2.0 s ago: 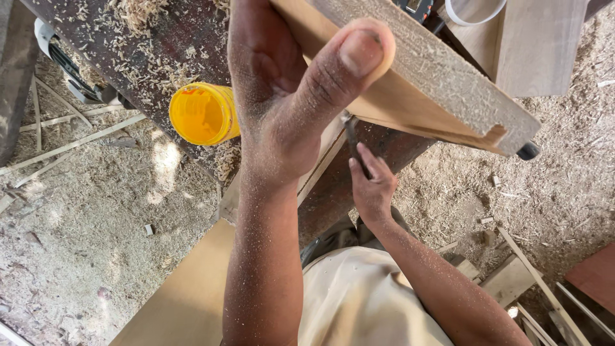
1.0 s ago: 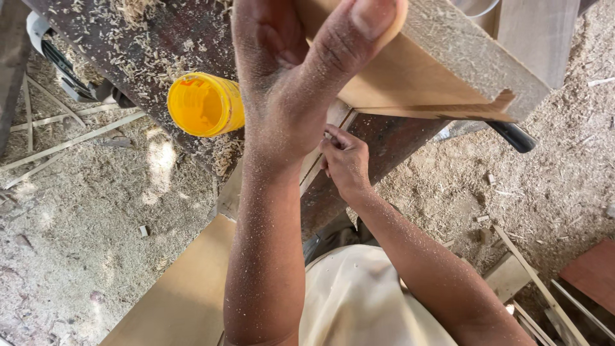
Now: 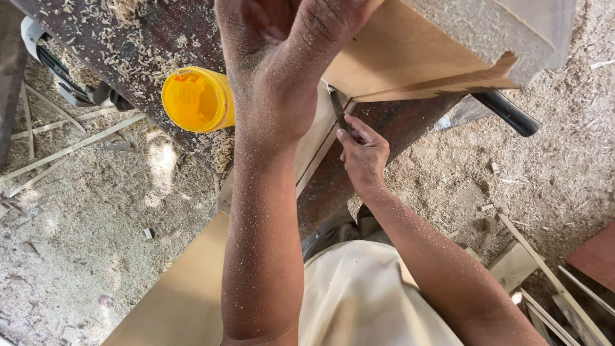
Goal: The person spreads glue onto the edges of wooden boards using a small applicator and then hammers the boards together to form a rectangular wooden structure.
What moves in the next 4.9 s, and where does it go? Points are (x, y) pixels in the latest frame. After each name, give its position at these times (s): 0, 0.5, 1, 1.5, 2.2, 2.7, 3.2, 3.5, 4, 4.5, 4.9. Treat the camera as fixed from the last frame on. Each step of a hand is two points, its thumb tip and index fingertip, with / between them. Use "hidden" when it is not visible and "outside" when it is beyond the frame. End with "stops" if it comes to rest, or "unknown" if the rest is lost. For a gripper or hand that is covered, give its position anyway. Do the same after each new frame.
U-shaped wooden board assembly: (309, 144) (311, 145) (309, 147) (310, 144) (311, 147) (306, 145) (309, 150) (306, 152) (305, 152) (264, 170) (237, 181)
thin dark metal glue applicator: (339, 111) (360, 125) (340, 113) (359, 121) (325, 112) (351, 120) (326, 114) (336, 122) (347, 116) (333, 115) (307, 102)
left hand: outside/(343, 16) outside/(334, 10) outside/(328, 11) outside/(311, 8) (345, 6)/(332, 24) (332, 8)/(324, 16) (337, 4)/(327, 17) (325, 13)/(319, 25) (323, 11)/(323, 33) unknown
right hand: (339, 132)/(346, 115) (359, 142)/(366, 126) (342, 134)/(347, 118) (361, 138)/(366, 123) (328, 127)/(333, 109) (349, 136)/(356, 119) (332, 132)/(335, 118) (342, 142)/(346, 127) (350, 134)/(355, 118) (350, 147)/(343, 123) (340, 97)/(330, 86)

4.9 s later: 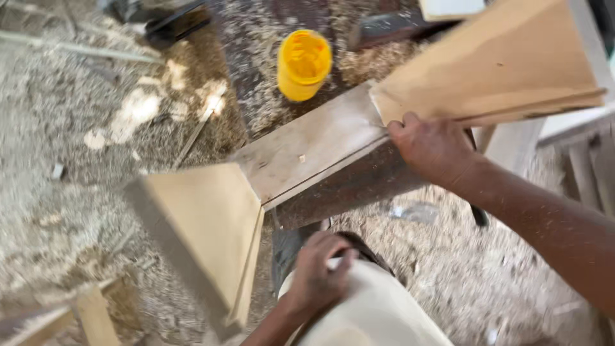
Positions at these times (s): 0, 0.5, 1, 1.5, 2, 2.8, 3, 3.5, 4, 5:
U-shaped wooden board assembly: (309, 149) (280, 148) (303, 128) (308, 123) (299, 126) (313, 149) stops
thin dark metal glue applicator: (384, 130) (416, 13) outside outside outside outside outside outside (389, 132) (375, 126)
yellow plastic glue jar: (304, 65) (304, 65) hidden hidden hidden (309, 50) (317, 46) (314, 51) (307, 57) (307, 57)
left hand: (353, 250)/(349, 250) (261, 188)/(211, 185) (280, 187)/(207, 178) (286, 187)/(206, 178) (280, 189)/(205, 182) (342, 73)/(251, 60) (346, 54)/(273, 25) (345, 75)/(265, 51) (336, 241)/(329, 230) (336, 208)/(332, 195)
right hand: (413, 138)/(408, 129) (386, 67)/(394, 64) (405, 65)/(410, 64) (411, 59)/(415, 59) (396, 53)/(399, 54) (356, 1)/(342, 1) outside (379, 5)/outside (395, 157)/(390, 134) (382, 143)/(380, 128)

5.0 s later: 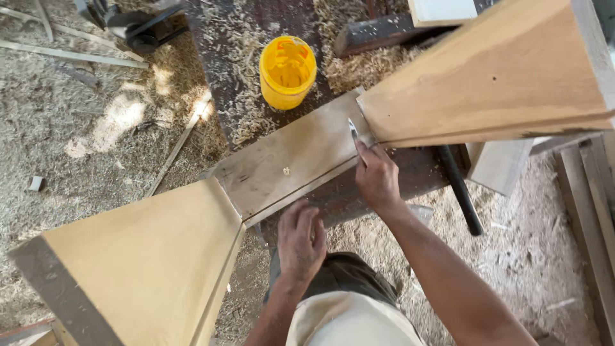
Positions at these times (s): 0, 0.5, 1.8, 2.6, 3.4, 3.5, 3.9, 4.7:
thin dark metal glue applicator: (357, 139) (363, 125) (364, 124) (364, 119) (370, 123) (368, 126) (365, 127) (373, 152)
left hand: (317, 224)/(313, 210) (304, 197)/(299, 184) (299, 198)/(298, 183) (297, 201)/(296, 185) (297, 203)/(297, 187) stops
right hand: (363, 156)/(362, 141) (364, 145)/(363, 132) (360, 143)/(366, 127) (361, 141)/(365, 126) (368, 143)/(369, 129) (367, 145)/(368, 132) (365, 144)/(366, 130) (365, 174)/(369, 160)

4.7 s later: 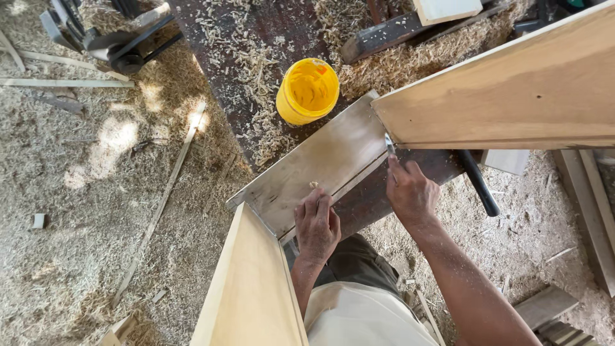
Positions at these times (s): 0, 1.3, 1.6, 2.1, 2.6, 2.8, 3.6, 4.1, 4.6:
U-shaped wooden board assembly: (311, 166) (347, 155) (347, 155) (347, 155) (347, 155) (347, 155) (347, 155) (339, 145) (453, 145)
thin dark metal glue applicator: (391, 149) (553, 152) (542, 104) outside outside outside outside outside outside
yellow plastic glue jar: (307, 91) (307, 91) (297, 97) (312, 31) (321, 3) outside stops
claw hammer with black handle: (474, 173) (474, 173) (474, 173) (474, 173) (474, 173) (474, 173) (474, 173) (474, 173) (444, 158)
left hand: (330, 210)/(330, 198) (340, 157)/(300, 145) (341, 104)/(291, 88) (337, 44)/(295, 22) (332, 45)/(280, 25) (330, 104)/(300, 91) (359, 156)/(352, 144) (370, 162)/(362, 151) (517, 115)/(518, 59)
right hand: (386, 171)/(388, 157) (544, 161)/(539, 159) (532, 123)/(524, 119) (517, 26)/(518, 7) outside outside outside (482, 81)/(477, 78) (421, 140)/(428, 124)

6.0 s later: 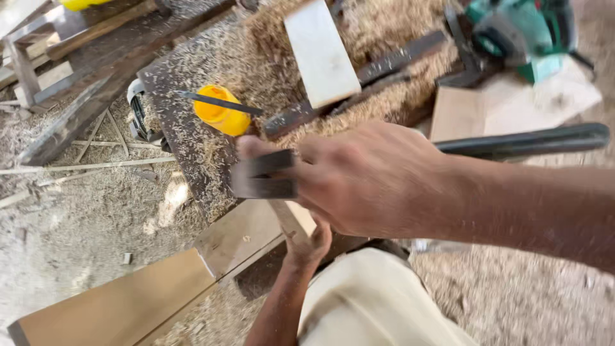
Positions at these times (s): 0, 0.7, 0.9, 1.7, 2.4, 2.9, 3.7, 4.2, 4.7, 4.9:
U-shaped wooden board assembly: (252, 235) (236, 232) (239, 230) (280, 205) (280, 220) (342, 305) (356, 263) (345, 266) (347, 275) (305, 199)
claw hammer with black handle: (423, 154) (416, 112) (405, 108) (393, 218) (339, 256) (428, 308) (431, 227) (453, 304) (513, 335) (562, 320)
left hand: (325, 211)/(297, 195) (315, 212)/(306, 196) (308, 210)/(300, 194) (233, 277)/(216, 278) (233, 280)/(233, 276) (235, 317)/(237, 315) (260, 272)/(265, 270) (285, 312)/(274, 298) outside/(233, 343) (132, 322)/(149, 319)
right hand: (297, 191)/(284, 172) (302, 206)/(241, 131) (281, 150)/(273, 122) (387, 177)/(376, 174) (350, 217)/(354, 223) (379, 250)/(391, 243) (402, 194)/(420, 198) (447, 257)/(452, 246) (484, 244)/(485, 249) (513, 162)/(524, 143)

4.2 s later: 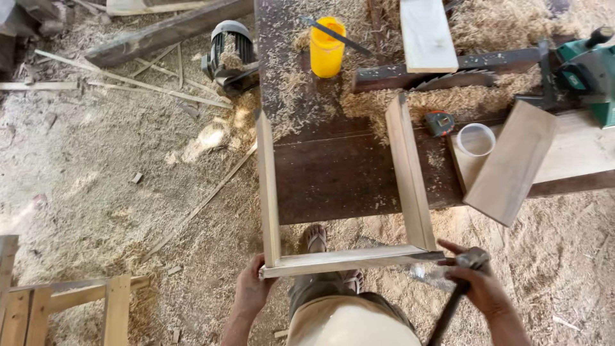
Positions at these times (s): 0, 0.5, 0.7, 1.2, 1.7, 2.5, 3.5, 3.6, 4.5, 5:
U-shaped wooden board assembly: (346, 259) (367, 242) (373, 143) (378, 103) (406, 106) (449, 120) (426, 111) (417, 118) (430, 133) (413, 127)
claw hammer with black handle: (457, 291) (521, 252) (576, 153) (555, 110) (605, 49) (376, 164) (333, 171) (351, 191) (307, 114) (569, 207)
left hand: (279, 273)/(273, 258) (254, 255)/(250, 245) (226, 141)/(218, 164) (215, 109)/(226, 119) (298, 175)/(279, 156) (309, 170)/(276, 141) (298, 166)/(263, 137) (296, 169)/(264, 139) (306, 178)/(274, 153) (298, 168)/(282, 150)
right hand: (452, 266)/(458, 259) (504, 225)/(504, 228) (557, 118)/(567, 107) (539, 52)/(555, 42) (507, 72)/(515, 53) (285, 134)/(299, 121) (285, 162)/(299, 147) (277, 166)/(289, 151) (281, 94)/(296, 83) (552, 71)/(539, 70)

